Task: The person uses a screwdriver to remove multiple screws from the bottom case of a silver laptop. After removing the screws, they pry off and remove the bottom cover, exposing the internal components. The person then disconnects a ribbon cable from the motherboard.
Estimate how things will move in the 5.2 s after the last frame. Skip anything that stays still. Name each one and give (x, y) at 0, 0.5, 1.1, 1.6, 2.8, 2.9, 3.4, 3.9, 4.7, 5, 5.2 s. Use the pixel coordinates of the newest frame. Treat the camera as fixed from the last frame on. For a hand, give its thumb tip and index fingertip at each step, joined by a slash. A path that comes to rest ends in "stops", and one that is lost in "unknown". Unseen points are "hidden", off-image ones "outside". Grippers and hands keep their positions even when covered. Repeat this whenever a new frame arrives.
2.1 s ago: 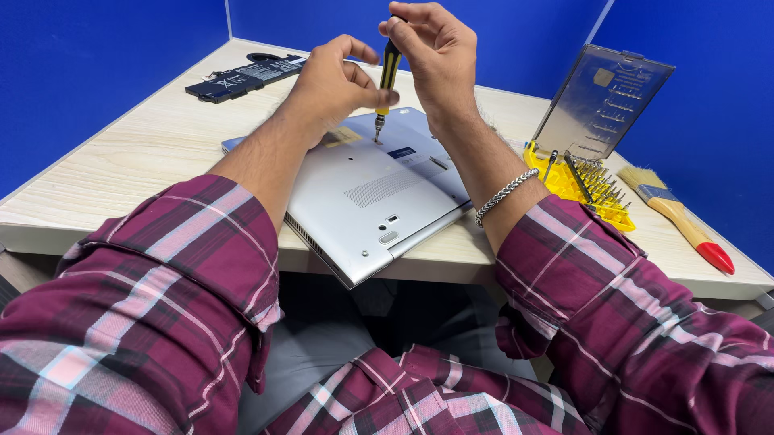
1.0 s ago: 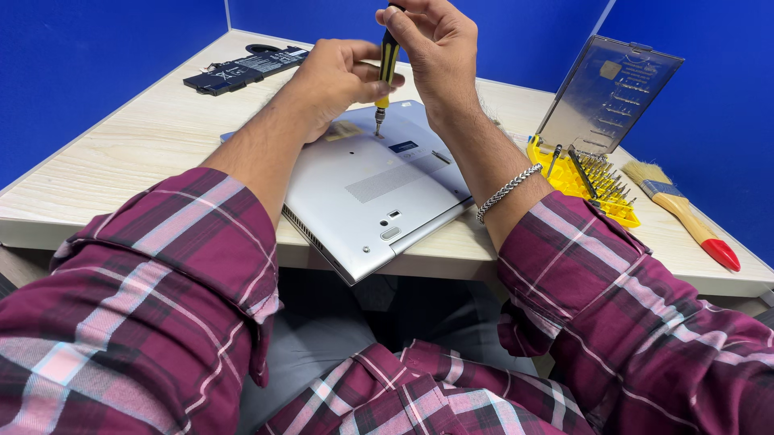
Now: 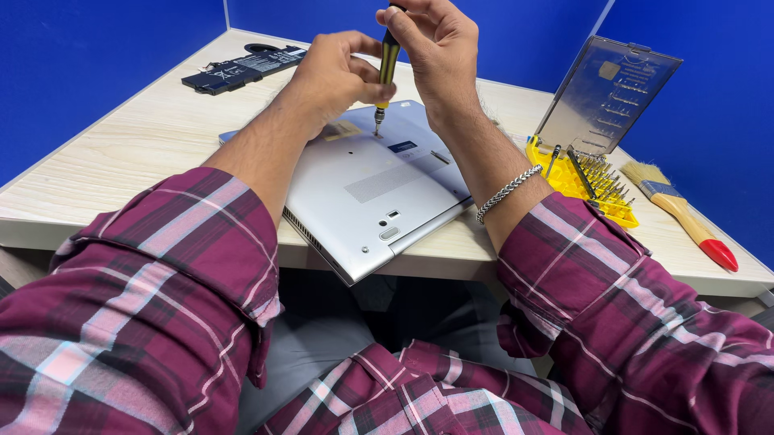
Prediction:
yellow and black screwdriver: (387, 70) (385, 70) (385, 71) (386, 71) (519, 214) (511, 209) (557, 197) (593, 162) (618, 175) stops
silver laptop: (360, 174) (360, 174) (360, 174) (360, 174) (359, 170) (347, 164) (355, 171) (384, 164) (395, 160) stops
left hand: (394, 93)/(389, 54) (386, 91)/(386, 42) (388, 88)/(380, 43) (389, 92)/(384, 45) (299, 132)/(244, 122) (282, 137)/(222, 128) (333, 234)/(322, 231) (480, 267)/(455, 242) (532, 245)/(499, 219) (540, 242)/(510, 214) (539, 240)/(508, 213)
right hand: (391, 16)/(391, 6) (390, 16)/(391, 6) (391, 14)/(389, 8) (391, 16)/(391, 9) (474, 181)/(460, 176) (466, 176)/(453, 167) (499, 175)/(495, 165) (575, 122)/(551, 124) (640, 149)/(654, 143) (634, 155)/(651, 148) (629, 154)/(647, 150)

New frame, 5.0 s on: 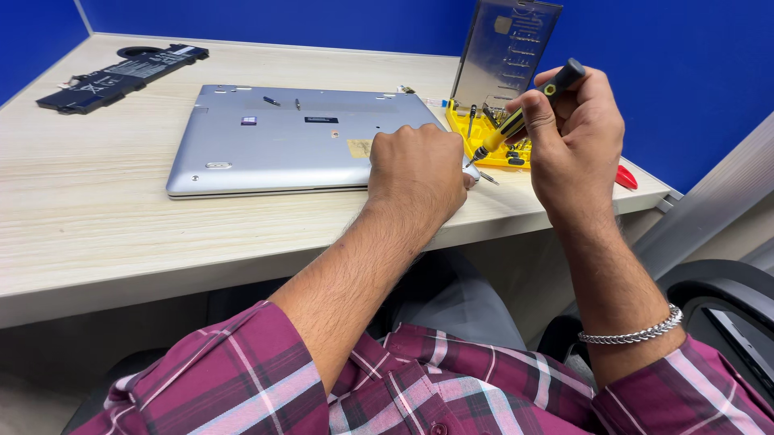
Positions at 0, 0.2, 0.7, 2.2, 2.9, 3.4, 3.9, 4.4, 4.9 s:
yellow and black screwdriver: (522, 115) (519, 115) (518, 117) (505, 109) (506, 102) stops
left hand: (468, 189)/(437, 169) (466, 187)/(435, 168) (465, 190)/(434, 167) (492, 146)/(502, 121) (498, 136)/(516, 99) (507, 141)/(508, 98) (494, 139)/(503, 99) (491, 127)/(503, 86) (498, 137)/(493, 93)
right hand: (530, 91)/(542, 83) (526, 91)/(539, 85) (526, 93)/(538, 87) (537, 59)/(541, 67) (540, 44)/(542, 56) (537, 46)/(544, 55) (541, 45)/(546, 54) (518, 70)/(542, 40) (512, 72)/(538, 41)

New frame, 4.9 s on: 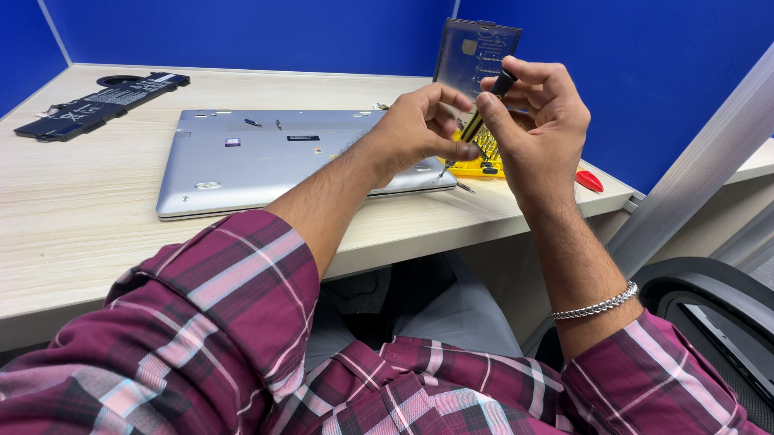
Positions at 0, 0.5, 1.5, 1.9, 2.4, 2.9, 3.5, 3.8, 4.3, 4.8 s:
yellow and black screwdriver: (476, 122) (472, 115) (365, 97) (237, 123) (210, 139) (205, 155) (189, 148) stops
left hand: (475, 155)/(468, 114) (468, 152)/(462, 106) (153, 196)/(166, 179) (194, 219)/(191, 206) (198, 218)/(196, 204) (219, 166)/(247, 155) (185, 160)/(219, 137) (214, 178)/(196, 133) (215, 176)/(183, 85) (228, 170)/(195, 121)
right hand: (483, 96)/(504, 68) (471, 105)/(500, 58) (381, 68)/(401, 22) (235, 106)/(258, 35) (204, 124)/(219, 58) (202, 84)/(231, 97) (163, 66)/(191, 75) (151, 80)/(191, 92) (162, 90)/(188, 97) (149, 85)/(187, 101)

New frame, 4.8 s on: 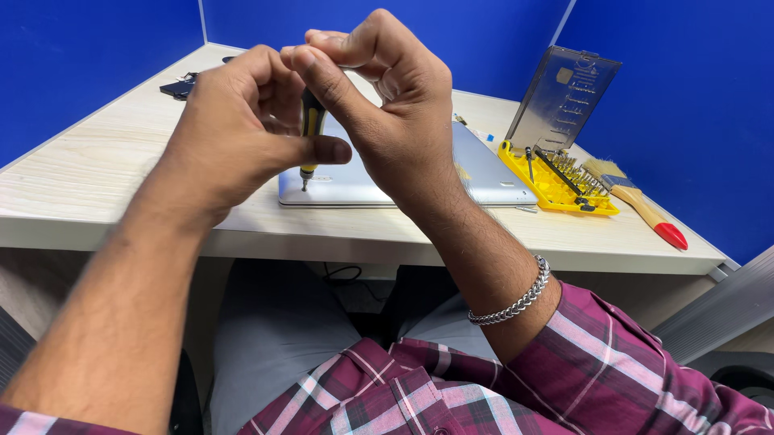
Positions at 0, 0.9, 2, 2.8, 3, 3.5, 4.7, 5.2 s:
small metal screwdriver bit: (341, 124) (341, 124) (341, 124) (341, 124) (341, 124) (346, 129) (388, 146) hidden
small metal screwdriver bit: (365, 127) (365, 127) (365, 127) (365, 127) (365, 127) hidden (382, 144) (389, 135)
left hand: (339, 148)/(320, 102) (332, 144)/(317, 64) (352, 166)/(323, 68) (324, 166)/(302, 140) (324, 165)/(305, 142) (329, 155)/(310, 141) (290, 137)/(300, 139) (295, 142)/(301, 144)
right hand: (308, 62)/(330, 80) (309, 63)/(333, 70) (315, 60)/(328, 54) (630, 184)/(639, 179) (585, 132)/(588, 127) (374, 132)/(345, 129) (404, 144)/(383, 138) (415, 145)/(393, 140)

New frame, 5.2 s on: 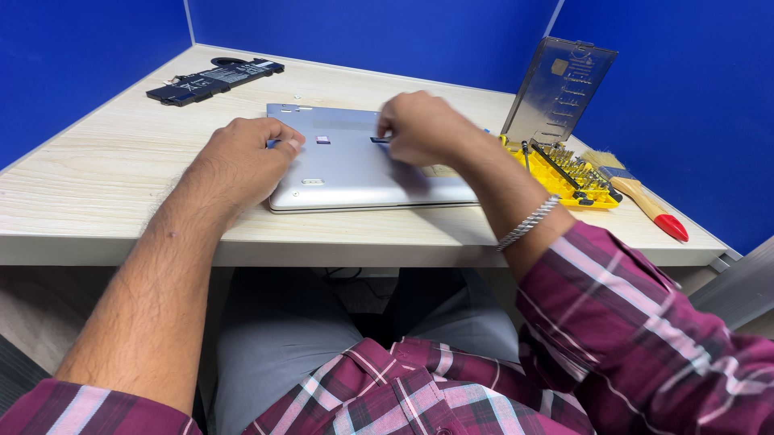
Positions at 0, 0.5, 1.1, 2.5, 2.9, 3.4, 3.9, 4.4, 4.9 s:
silver laptop: (383, 157) (383, 157) (383, 157) (354, 169) (352, 172) stops
small metal screwdriver bit: (383, 135) (537, 152) (536, 158) hidden hidden hidden hidden hidden hidden
left hand: (289, 146)/(295, 147) (287, 152)/(277, 141) (286, 151)/(277, 141) (320, 233)/(312, 181) (301, 161)/(283, 142) (274, 106)/(243, 106) (270, 98)/(240, 95) (260, 104)/(240, 90) (274, 96)/(245, 91)
right hand: (410, 143)/(388, 139) (553, 152)/(538, 150) (534, 157)/(537, 153) (504, 190)/(507, 183) (491, 185)/(492, 185) (396, 110)/(413, 121) (404, 110)/(416, 118) (417, 109)/(429, 118) (411, 103)/(426, 118)

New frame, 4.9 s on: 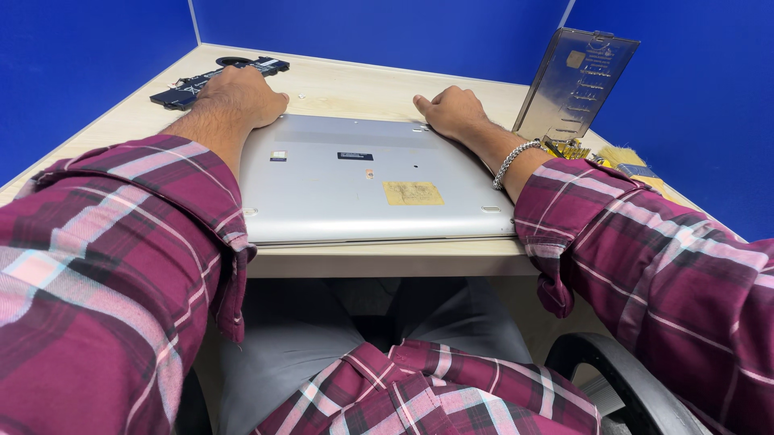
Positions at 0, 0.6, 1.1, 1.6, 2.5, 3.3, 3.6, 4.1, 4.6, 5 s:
left hand: (279, 97)/(251, 93) (277, 91)/(249, 90) (305, 111)/(267, 97) (299, 104)/(261, 94) (295, 95)/(258, 92) (304, 104)/(271, 95) (376, 123)/(350, 110) (406, 123)/(373, 98) stops
right hand: (417, 101)/(433, 116) (418, 93)/(439, 123) (402, 100)/(435, 121) (401, 97)/(433, 125) (428, 89)/(450, 114) (446, 89)/(452, 118) (448, 89)/(449, 124) (428, 88)/(440, 126) (424, 90)/(436, 126) (416, 98)/(436, 124)

